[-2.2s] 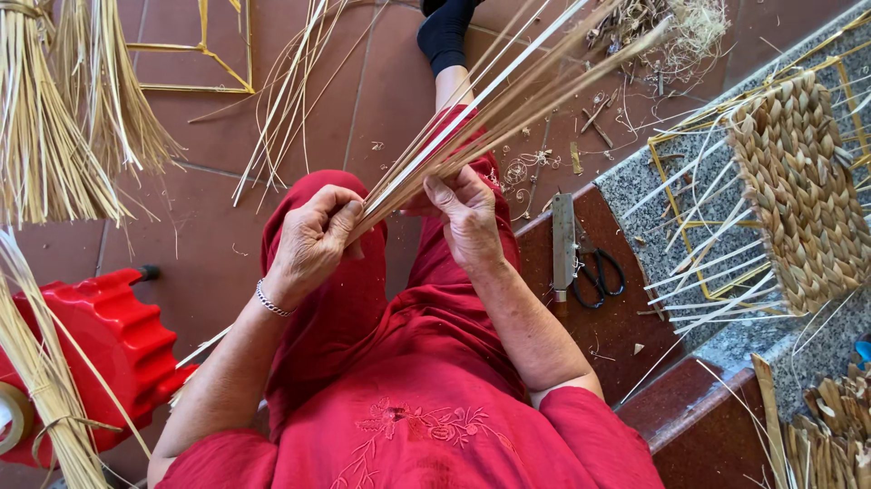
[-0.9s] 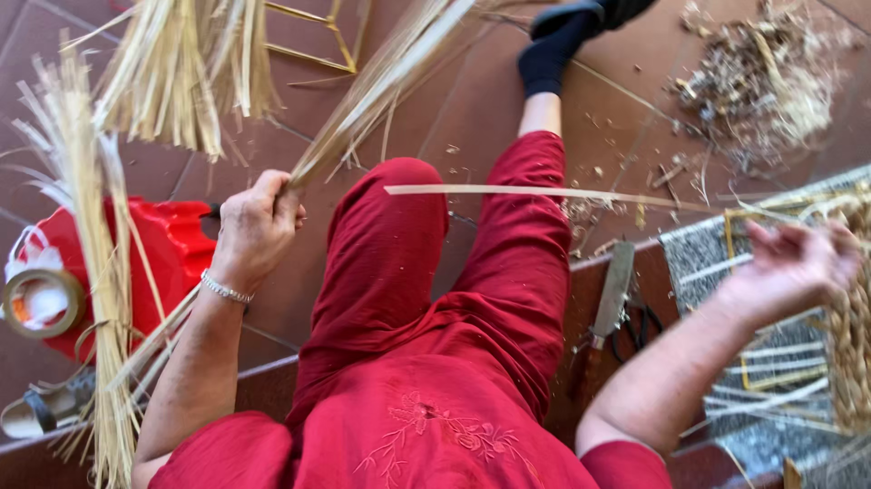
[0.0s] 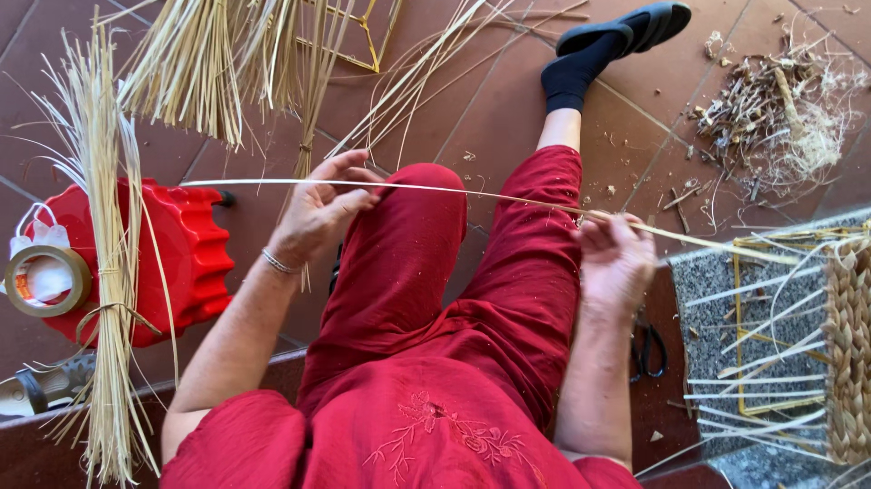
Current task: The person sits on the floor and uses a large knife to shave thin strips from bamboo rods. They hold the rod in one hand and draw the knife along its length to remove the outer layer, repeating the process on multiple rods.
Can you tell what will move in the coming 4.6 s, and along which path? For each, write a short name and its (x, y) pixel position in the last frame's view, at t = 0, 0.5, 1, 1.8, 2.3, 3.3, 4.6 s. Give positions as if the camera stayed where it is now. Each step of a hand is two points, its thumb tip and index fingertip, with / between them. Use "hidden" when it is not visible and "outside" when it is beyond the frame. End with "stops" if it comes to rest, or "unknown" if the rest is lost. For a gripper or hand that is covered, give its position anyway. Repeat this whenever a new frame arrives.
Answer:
single thin bamboo strip: (497, 196) (412, 196) (426, 206) (477, 229) (489, 220) (481, 225) (471, 275)
cleaver knife with wooden handle: (613, 325) (613, 325) (613, 325) (613, 325) (615, 314) (620, 327) (499, 286)
left hand: (362, 193)/(365, 159) (298, 165)/(311, 161) (287, 175)/(315, 194) (485, 232)/(484, 227) (483, 225)/(488, 215) (472, 231)/(479, 231) (449, 285)/(458, 280)
right hand: (617, 217)/(622, 216) (597, 208)/(588, 197) (618, 217)/(613, 209) (618, 254)/(624, 240) (607, 316)/(642, 316) (615, 322)/(623, 311) (507, 283)/(505, 261)

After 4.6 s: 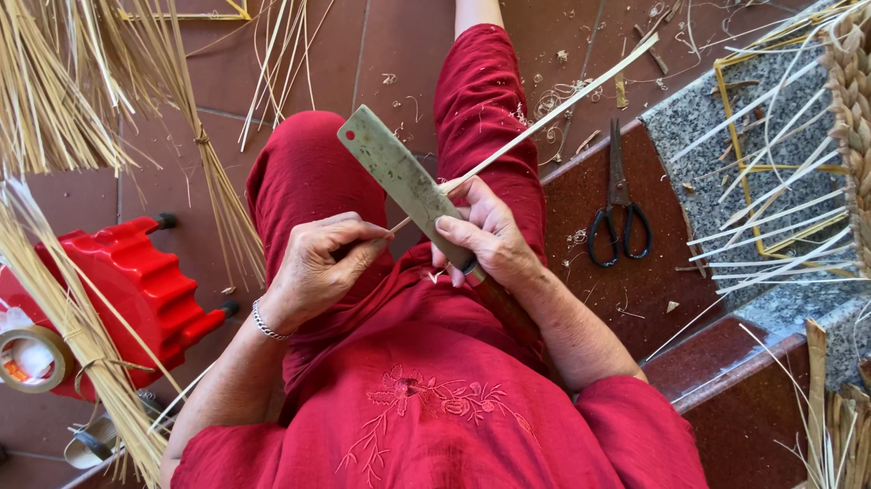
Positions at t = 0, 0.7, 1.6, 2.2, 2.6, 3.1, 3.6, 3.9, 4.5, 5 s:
single thin bamboo strip: (401, 224) (394, 234) (354, 270) (331, 281) (327, 278) (334, 238) (366, 239) (352, 251) (338, 266) (323, 278)
cleaver knife with wooden handle: (438, 224) (434, 230) (490, 200) (515, 189) (554, 157) (584, 166) (396, 242) (413, 236) (466, 198) (492, 191)
left hand: (380, 244)/(388, 236) (376, 255)/(381, 244) (334, 288)/(342, 276) (311, 298)/(322, 286) (305, 297)/(316, 284) (322, 249)/(331, 239) (371, 248)/(376, 233) (371, 249)/(374, 237) (353, 266)/(352, 248) (336, 278)/(337, 261)
right hand: (445, 219)/(438, 193) (439, 228)/(432, 206) (495, 198)/(493, 176) (518, 184)/(516, 165) (557, 158)/(556, 146) (590, 164)/(587, 115) (411, 242)/(401, 218) (431, 233)/(419, 211) (482, 202)/(474, 182) (508, 185)/(502, 166)

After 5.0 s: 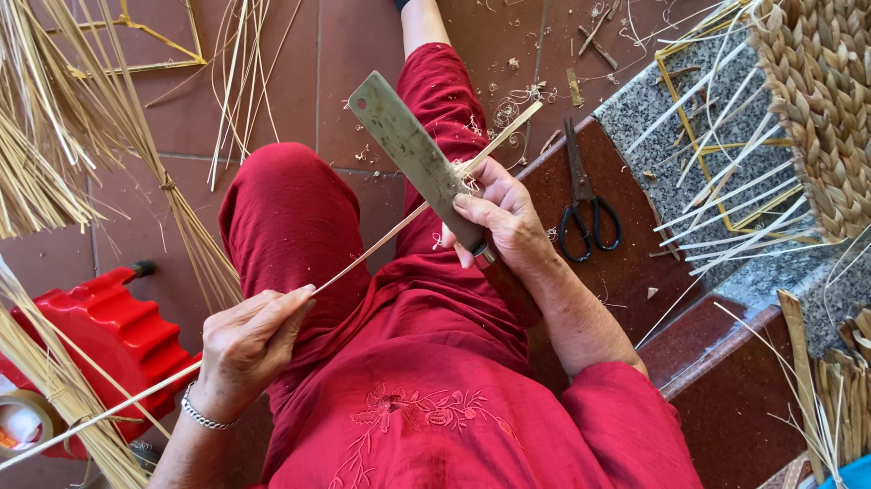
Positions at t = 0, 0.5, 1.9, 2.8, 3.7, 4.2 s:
single thin bamboo strip: (293, 307) (280, 315) (180, 201) (426, 160) (401, 209) (385, 235)
cleaver knife with wooden handle: (449, 201) (502, 159) (445, 212) (378, 240) (400, 235) (424, 210)
left hand: (307, 305)/(305, 288) (288, 317)/(286, 301) (284, 171)/(294, 159) (358, 234)/(360, 212) (343, 283)/(347, 275) (313, 309)/(322, 301)
right hand: (465, 193)/(457, 176) (515, 155)/(505, 144) (449, 197)/(413, 159) (395, 239)/(378, 204) (414, 230)/(406, 210) (434, 211)/(426, 195)

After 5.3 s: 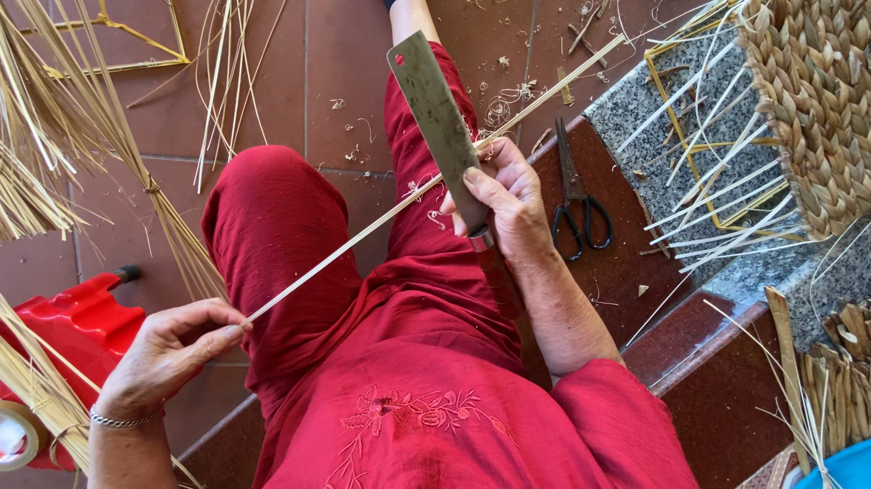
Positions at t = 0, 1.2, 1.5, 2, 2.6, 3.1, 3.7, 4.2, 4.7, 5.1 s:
single thin bamboo strip: (327, 262) (290, 310) (261, 322) (308, 287) (301, 296) (257, 312) (360, 221) (368, 230) (379, 224) (385, 227)
cleaver knife with wooden handle: (460, 174) (436, 183) (517, 146) (368, 256) (394, 236) (508, 157) (464, 168) (365, 264) (380, 247) (405, 230)
left hand: (235, 332)/(248, 320) (293, 316)/(307, 309) (282, 308)/(295, 301) (339, 271)/(345, 255) (331, 285)/(334, 264) (288, 287)/(292, 271) (297, 272)/(301, 260) (332, 266)/(339, 251) (334, 281)/(335, 269) (321, 299)/(318, 288)
right hand: (472, 170)/(472, 155) (449, 187)/(447, 173) (522, 132)/(515, 121) (377, 250)/(364, 229) (404, 222)/(395, 213) (515, 138)/(491, 107) (471, 161)/(460, 143) (372, 255)/(355, 236) (387, 240)/(377, 231) (413, 222)/(401, 210)

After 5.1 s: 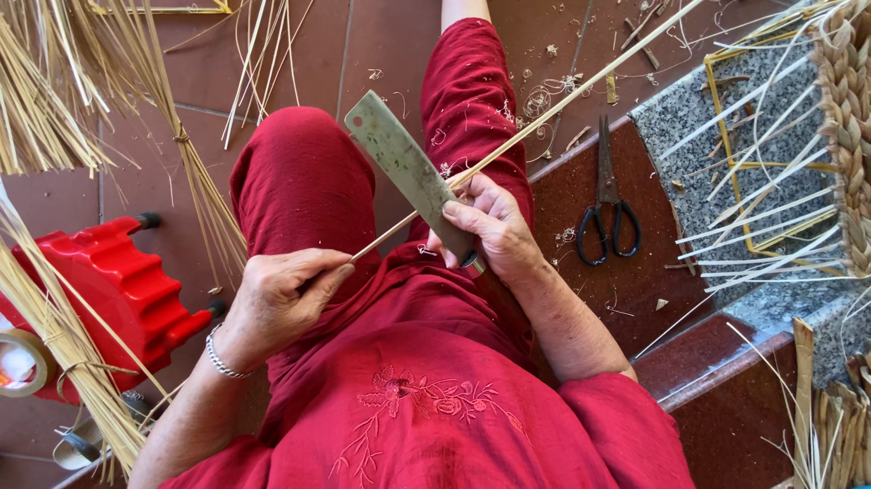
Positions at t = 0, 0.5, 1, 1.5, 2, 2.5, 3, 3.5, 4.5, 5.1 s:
single thin bamboo strip: (422, 208) (380, 234) (340, 235) (309, 264) (286, 288) (261, 266) (241, 286) (177, 308) (184, 309) (187, 304)
cleaver knife with wooden handle: (441, 213) (481, 178) (509, 159) (408, 227) (460, 196) (479, 192) (397, 237) (495, 203) (426, 242) (431, 244)
left hand: (349, 272)/(347, 260) (304, 293)/(301, 278) (276, 275)/(278, 254) (374, 234)/(380, 221) (350, 263)/(349, 250) (309, 242)/(308, 230) (357, 221)/(357, 199) (357, 214)/(362, 203) (382, 228)/(377, 223) (384, 228)/(380, 224)
right hand: (451, 207)/(440, 193) (492, 177)/(485, 165) (520, 156)/(518, 149) (418, 219)/(412, 206) (471, 192)/(464, 180) (496, 193)/(477, 143) (403, 234)/(390, 183) (497, 199)/(470, 160) (455, 233)/(394, 213) (459, 237)/(395, 216)

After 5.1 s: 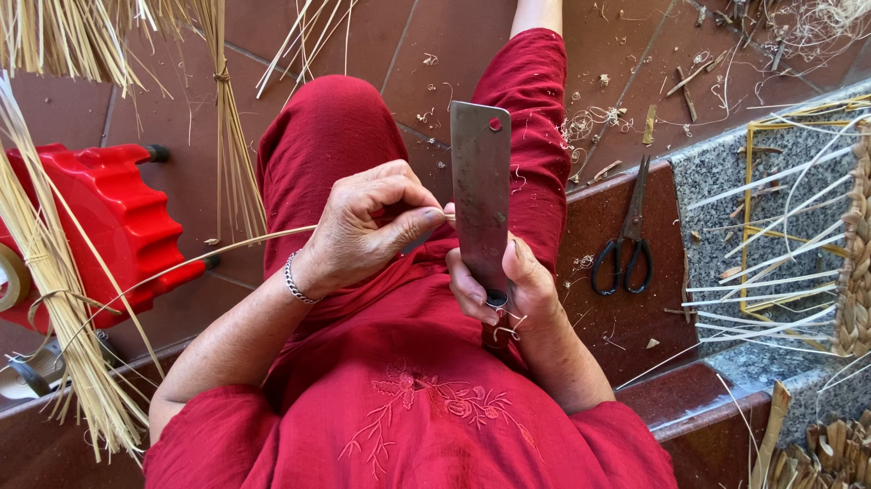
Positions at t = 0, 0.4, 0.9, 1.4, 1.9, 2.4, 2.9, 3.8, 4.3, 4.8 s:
single thin bamboo strip: (225, 249) (226, 246) (225, 248) (224, 257) (224, 266) (225, 257) (225, 247) (226, 235) (236, 234) (249, 251)
left hand: (441, 217)/(437, 212) (443, 214)/(438, 208) (445, 216)/(434, 213) (448, 220)/(436, 216) (451, 217)/(438, 214) (452, 221)/(434, 216) (453, 223)/(433, 220) (436, 230)/(423, 223) (447, 239)/(435, 235) (434, 232)/(431, 227)
right hand: (520, 245)/(450, 208) (526, 240)/(453, 206) (523, 239)/(451, 206) (524, 242)/(450, 206) (527, 242)/(451, 206) (526, 247)/(451, 209) (525, 246)/(448, 208) (529, 226)/(440, 210) (513, 236)/(445, 223) (531, 222)/(444, 218)

